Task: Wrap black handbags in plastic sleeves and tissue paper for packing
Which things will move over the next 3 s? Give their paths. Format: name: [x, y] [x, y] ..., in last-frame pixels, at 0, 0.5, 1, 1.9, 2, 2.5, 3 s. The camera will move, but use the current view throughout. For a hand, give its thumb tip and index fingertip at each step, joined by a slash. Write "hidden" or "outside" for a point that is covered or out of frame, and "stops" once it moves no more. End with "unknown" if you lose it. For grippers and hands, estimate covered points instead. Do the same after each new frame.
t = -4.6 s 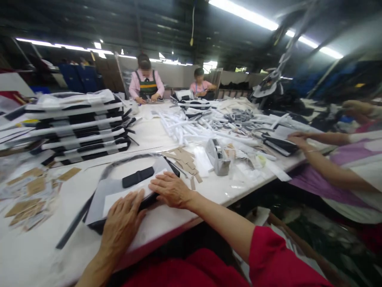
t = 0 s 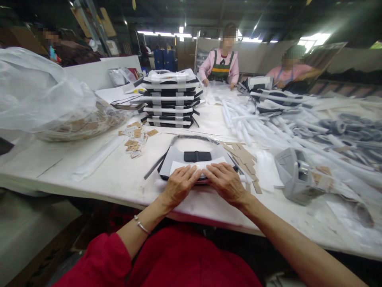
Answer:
black handbag with white wrapping: [198, 163] [197, 165] [197, 166] [196, 159] [196, 157] stops
white foam roll: [200, 182] [200, 183] [200, 187] [199, 166] [198, 164] [197, 163] [193, 163]
left hand: [194, 179]/[201, 171] [193, 183]/[201, 173] [194, 180]/[201, 172] [189, 165]/[199, 159] [187, 165]/[200, 157] [196, 161]/[199, 155] [196, 160]/[199, 152]
right hand: [208, 177]/[203, 171] [208, 178]/[204, 174] [206, 185]/[203, 172] [206, 167]/[202, 154] [207, 163]/[202, 154] [205, 168]/[200, 157] [201, 163]/[200, 156]

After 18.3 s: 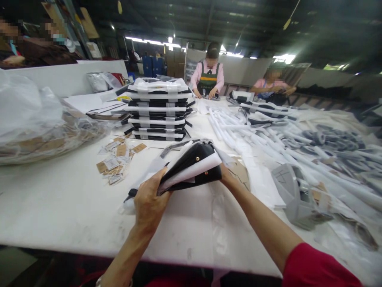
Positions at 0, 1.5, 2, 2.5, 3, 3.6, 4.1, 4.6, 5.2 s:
black handbag with white wrapping: [185, 169] [185, 165] [176, 156] [195, 181] [199, 193] [198, 191] [196, 185] stops
white foam roll: [186, 173] [182, 170] [166, 161] [204, 199] [206, 220] [205, 218] [207, 210] [201, 214] [192, 211]
translucent white tissue strip: [219, 231] [219, 231] [219, 231] [219, 231] [219, 231] [219, 231] [219, 231] [219, 231] [238, 259]
left hand: [166, 184]/[165, 169] [171, 181]/[161, 168] [168, 176]/[154, 164] [173, 199]/[184, 183] [191, 209]/[200, 199] [192, 210]/[202, 198] [196, 203]/[206, 194] [199, 214]/[206, 198] [215, 202]/[222, 197]

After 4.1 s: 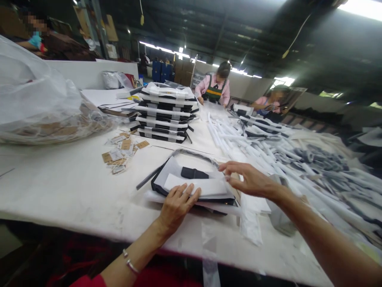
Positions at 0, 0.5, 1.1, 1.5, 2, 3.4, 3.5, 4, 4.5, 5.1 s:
white foam roll: [200, 205] [194, 208] [187, 204] [187, 205] [187, 206] [191, 207] [191, 206] [187, 205] stops
translucent white tissue strip: [209, 251] [209, 251] [214, 243] [213, 238] [213, 241] [215, 245] [217, 242] [217, 203] [216, 191] [215, 194]
left hand: [191, 197]/[200, 190] [192, 208]/[200, 195] [207, 199]/[215, 195] [208, 202]/[214, 199] [210, 202]/[216, 197] [212, 205]/[216, 204] [211, 206]/[217, 205] [209, 207]/[213, 208] [217, 211]/[211, 204] [212, 204]/[211, 208]
right hand: [230, 180]/[226, 181] [214, 219]/[213, 207] [219, 212]/[214, 200] [220, 209]/[219, 207] [216, 206]/[214, 206] [229, 272]/[218, 261] [232, 269]/[218, 261] [221, 201]/[217, 203] [216, 181]/[216, 186] [216, 182]/[215, 186]

